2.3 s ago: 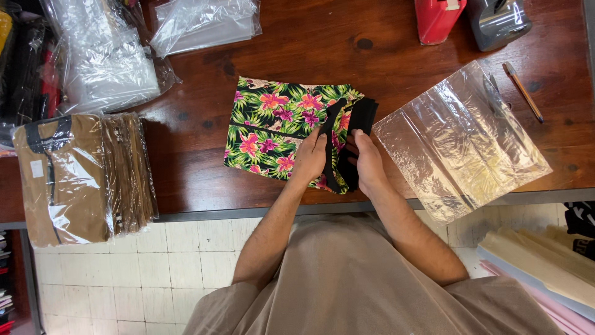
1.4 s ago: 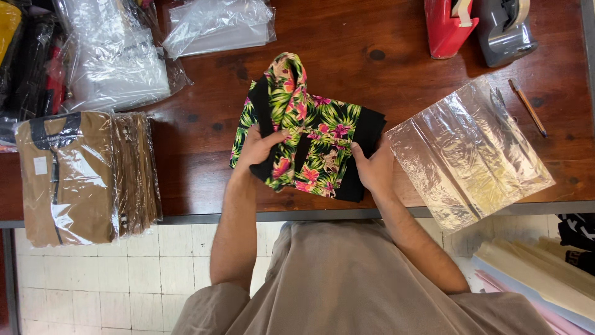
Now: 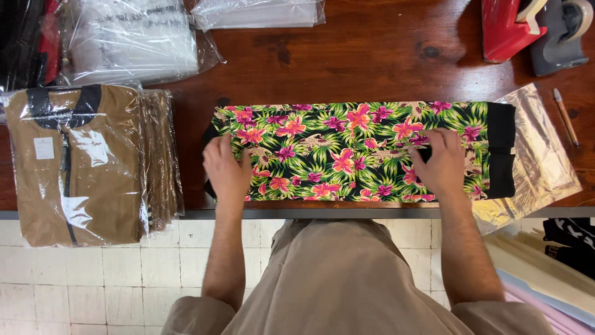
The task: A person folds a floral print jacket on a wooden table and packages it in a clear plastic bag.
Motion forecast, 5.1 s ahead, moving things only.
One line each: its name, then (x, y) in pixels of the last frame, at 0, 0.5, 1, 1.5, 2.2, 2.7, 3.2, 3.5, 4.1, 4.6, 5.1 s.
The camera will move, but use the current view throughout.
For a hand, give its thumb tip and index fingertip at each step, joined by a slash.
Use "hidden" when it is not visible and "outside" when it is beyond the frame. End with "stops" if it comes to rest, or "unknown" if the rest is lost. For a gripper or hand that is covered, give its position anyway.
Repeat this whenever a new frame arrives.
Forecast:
floral print jacket: (353, 152) (358, 150) (376, 153) (392, 159) (383, 152) (376, 142) (384, 139) (396, 147) (387, 154) (369, 151) (376, 153)
left hand: (246, 156)/(228, 137) (287, 163)/(261, 133) (259, 143)/(229, 143) (409, 161)/(400, 152) (353, 147)/(320, 133) (355, 136)/(324, 119) (494, 202)/(507, 167) (502, 188)/(517, 160) (452, 187)/(434, 168) (439, 185)/(413, 194) (446, 190)/(443, 176)
right hand: (415, 155)/(428, 135) (447, 173)/(455, 161) (550, 172)/(559, 161) (487, 167)/(484, 152) (494, 152)/(510, 119) (462, 141)/(461, 107) (543, 119)/(522, 113) (521, 118)/(506, 131) (464, 118)/(457, 125) (445, 125)/(439, 107) (463, 130)/(445, 126)

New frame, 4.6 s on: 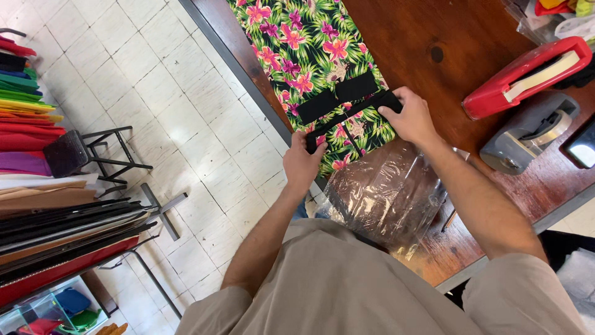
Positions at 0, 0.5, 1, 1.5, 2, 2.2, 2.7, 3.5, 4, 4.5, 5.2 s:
floral print jacket: (311, 65) (309, 63) (304, 60) (304, 60) (305, 60) (312, 58) (305, 57) (299, 60) (304, 65) stops
blue thread snips: (441, 185) (441, 185) (441, 185) (441, 185) (441, 185) (441, 185) (431, 180) (385, 139) (352, 111) (350, 113) (411, 151)
left hand: (327, 148)/(307, 137) (324, 150)/(333, 138) (355, 112)/(356, 114) (343, 122)/(355, 116) (340, 115)/(344, 114) (344, 114)/(347, 113) (346, 116)/(347, 114) (347, 113)/(345, 114) (345, 115)/(348, 114) (346, 114)/(348, 114) (322, 111)/(324, 115)
right hand: (375, 114)/(386, 98) (378, 123)/(373, 109) (343, 149)/(375, 108) (411, 166)/(421, 152) (444, 198)/(450, 193) (434, 188)/(448, 185) (424, 182)/(434, 178) (385, 119)/(386, 122) (348, 106)/(359, 111) (346, 108)/(358, 112) (375, 112)/(383, 120)

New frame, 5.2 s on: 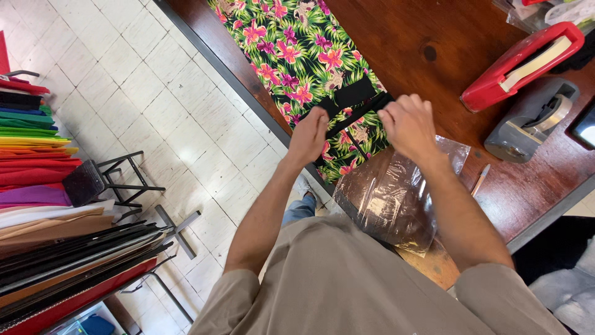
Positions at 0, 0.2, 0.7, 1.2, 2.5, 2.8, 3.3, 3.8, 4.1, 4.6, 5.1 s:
floral print jacket: (307, 74) (307, 76) (308, 65) (308, 70) (300, 77) (296, 58) (295, 43) (290, 28) (291, 27) (294, 29) (287, 15)
blue thread snips: (415, 150) (431, 158) (469, 177) stops
left hand: (326, 119)/(329, 123) (284, 174)/(275, 187) (316, 171)/(350, 151) (319, 184)/(336, 146) (273, 154)/(288, 130) (253, 62)/(256, 74) (251, 17)/(258, 27) (264, 78)/(259, 85) (250, 75)/(253, 73) outside outside
right hand: (379, 115)/(388, 121) (437, 140)/(439, 143) (407, 152)/(383, 121) (386, 146)/(368, 124) (363, 135)/(361, 126) (327, 42)/(334, 45) (334, 2)/(336, 27) outside/(341, 23) outside/(347, 11) (263, 16)/(302, 7) (264, 21)/outside

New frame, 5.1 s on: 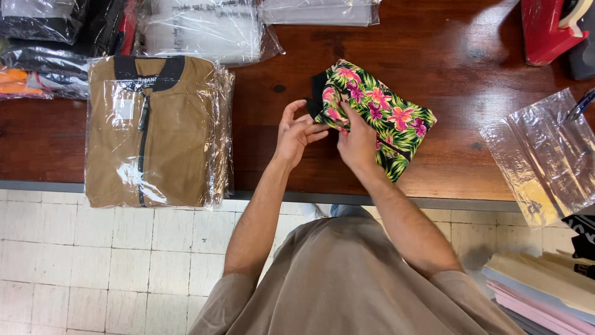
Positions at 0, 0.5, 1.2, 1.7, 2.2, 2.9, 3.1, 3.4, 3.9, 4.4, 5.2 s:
floral print jacket: (374, 116) (389, 150) (388, 136) (390, 138) (391, 140) (393, 127) (394, 106) (394, 109) (391, 116) stops
clear plastic bag: (541, 158) (541, 158) (541, 158) (541, 158) (541, 158) (541, 158) (541, 158) (549, 159) (486, 182) (403, 200) (359, 198)
left hand: (317, 123)/(305, 106) (348, 112)/(347, 103) (358, 80)/(357, 84) (352, 103)/(346, 103) (343, 164)/(342, 189) (394, 173)/(384, 142) (394, 154)/(383, 123) (390, 153)/(380, 128) (438, 187)/(442, 176) (395, 232)/(392, 226) (379, 193)/(383, 180)
right hand: (343, 136)/(343, 106) (433, 128)/(437, 111) (437, 96)/(432, 99) (437, 115)/(439, 111) (431, 179)/(441, 170) (391, 167)/(402, 142) (404, 147)/(416, 124) (480, 168)/(515, 152) (491, 208)/(490, 207) (478, 232)/(460, 209) (384, 182)/(392, 175)

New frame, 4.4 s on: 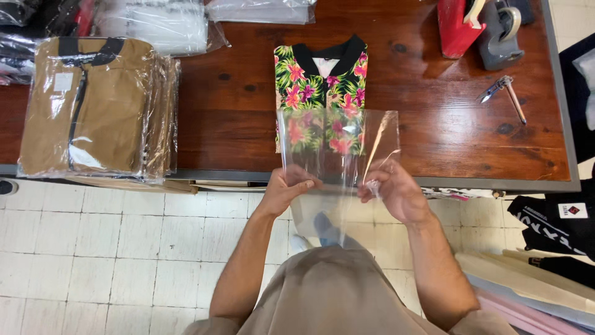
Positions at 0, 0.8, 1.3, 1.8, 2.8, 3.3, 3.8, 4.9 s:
clear plastic bag: (339, 172) (301, 172) (309, 139) (329, 96) (334, 133) (335, 140) (326, 128) (339, 164)
left hand: (318, 190)/(316, 185) (304, 155)/(310, 145) (300, 109)/(299, 108) (247, 92)/(249, 92) (294, 125)/(292, 118) (261, 119)/(268, 96) (274, 116)/(295, 112) (287, 137)/(289, 133)
right hand: (389, 187)/(376, 168) (312, 148)/(320, 141) (336, 108)/(336, 117) (384, 67)/(378, 80) (378, 138)/(383, 141) (398, 135)/(416, 127) (318, 79)/(289, 29) (405, 139)/(404, 137)

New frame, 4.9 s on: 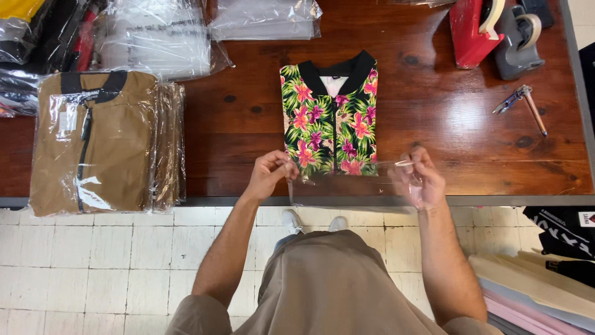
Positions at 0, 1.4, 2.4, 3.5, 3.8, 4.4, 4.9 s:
floral print jacket: (330, 116) (330, 116) (337, 177) (329, 178) (336, 174) (364, 162) (361, 48)
clear plastic bag: (349, 186) (346, 231) (332, 234) (327, 213) (333, 196) (371, 139) (364, 60)
left hand: (297, 168)/(298, 164) (293, 212)/(298, 216) (276, 205)/(286, 216) (265, 163)/(268, 161) (261, 164)/(268, 163) (257, 86)/(279, 104) (294, 100)/(298, 105)
right hand: (418, 166)/(417, 163) (393, 204)/(395, 209) (396, 208)/(387, 214) (380, 164)/(372, 169) (407, 157)/(397, 171) (482, 58)/(463, 77) (438, 96)/(431, 99)

